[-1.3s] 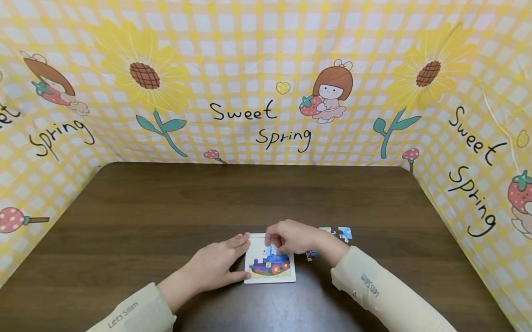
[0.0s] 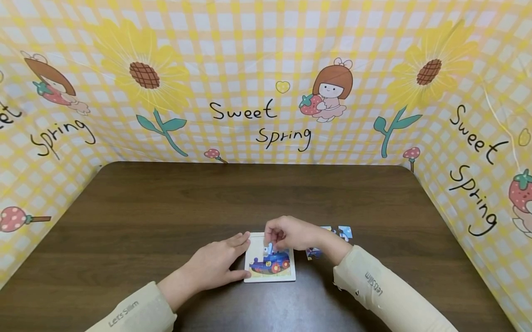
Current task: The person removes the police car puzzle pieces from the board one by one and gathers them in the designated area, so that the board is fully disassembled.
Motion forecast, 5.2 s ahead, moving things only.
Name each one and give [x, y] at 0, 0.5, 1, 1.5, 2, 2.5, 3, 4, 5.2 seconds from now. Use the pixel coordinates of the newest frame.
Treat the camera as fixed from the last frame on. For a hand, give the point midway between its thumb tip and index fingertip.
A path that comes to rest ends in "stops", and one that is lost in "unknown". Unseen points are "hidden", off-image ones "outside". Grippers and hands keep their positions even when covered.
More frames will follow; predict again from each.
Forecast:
blue puzzle piece with cartoon eye: [270, 254] [276, 250] [295, 247] [314, 245] [327, 248] [332, 251] stops
right hand: [262, 245] [268, 240] [287, 237] [306, 235] [317, 237] [322, 240] [322, 234] [273, 248] [269, 259]

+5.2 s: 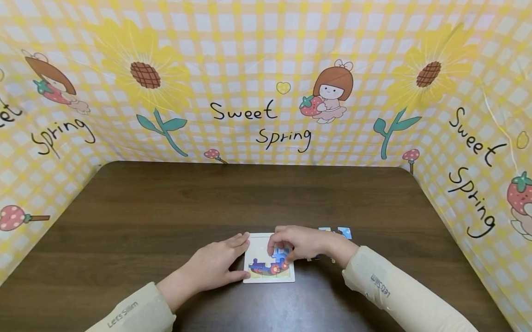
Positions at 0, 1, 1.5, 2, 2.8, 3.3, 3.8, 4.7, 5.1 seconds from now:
blue puzzle piece with vehicle rear: [281, 255] [281, 253] [286, 248] [305, 242] [335, 246] [349, 251] [352, 253] stops
right hand: [268, 260] [271, 250] [275, 243] [294, 235] [325, 240] [337, 244] [339, 246] [304, 233] [273, 235]

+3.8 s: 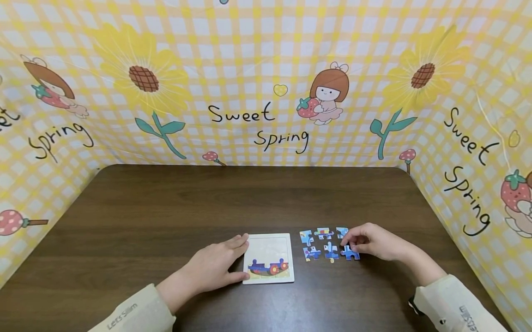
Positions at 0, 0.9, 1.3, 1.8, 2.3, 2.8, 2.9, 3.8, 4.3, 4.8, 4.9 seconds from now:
right hand: [337, 246] [303, 233] [272, 235] [252, 254] [250, 261] [252, 263] [252, 262] [252, 262] stops

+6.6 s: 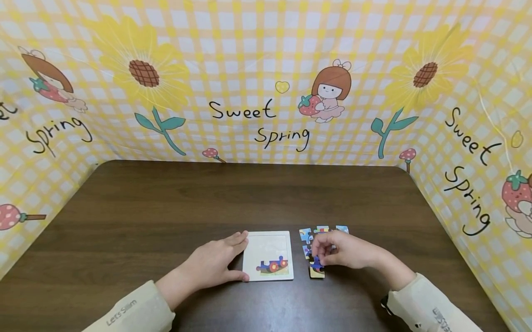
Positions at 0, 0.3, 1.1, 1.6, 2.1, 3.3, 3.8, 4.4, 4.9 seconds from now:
edge puzzle piece with red wheel: [268, 268] [268, 268] [268, 268] [268, 268] [268, 269] [267, 268] [272, 267] [293, 259] [319, 256]
right hand: [307, 259] [308, 261] [282, 252] [265, 260] [267, 263] [261, 264] [265, 260] [287, 253] [313, 252]

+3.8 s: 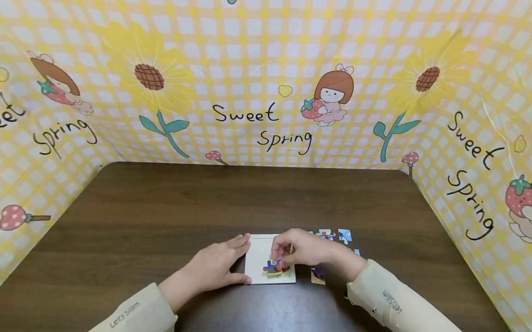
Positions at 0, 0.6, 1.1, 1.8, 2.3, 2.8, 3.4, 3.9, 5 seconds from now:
edge puzzle piece with red wheel: [274, 269] [296, 262] [322, 259] [337, 270] [339, 273] stops
right hand: [267, 262] [289, 256] [315, 255] [330, 265] [333, 266] [326, 251] [297, 245] [279, 255] [276, 259]

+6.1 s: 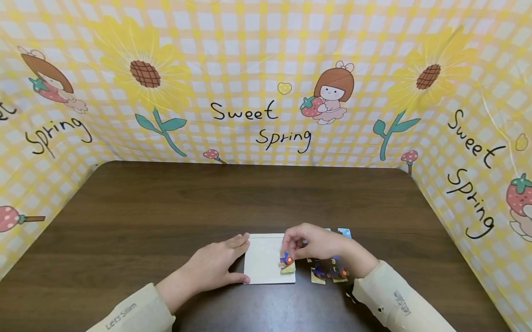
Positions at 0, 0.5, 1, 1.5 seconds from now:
corner puzzle piece with red wheel: [287, 263] [304, 257] [323, 257] hidden
right hand: [279, 254] [296, 249] [314, 248] unknown

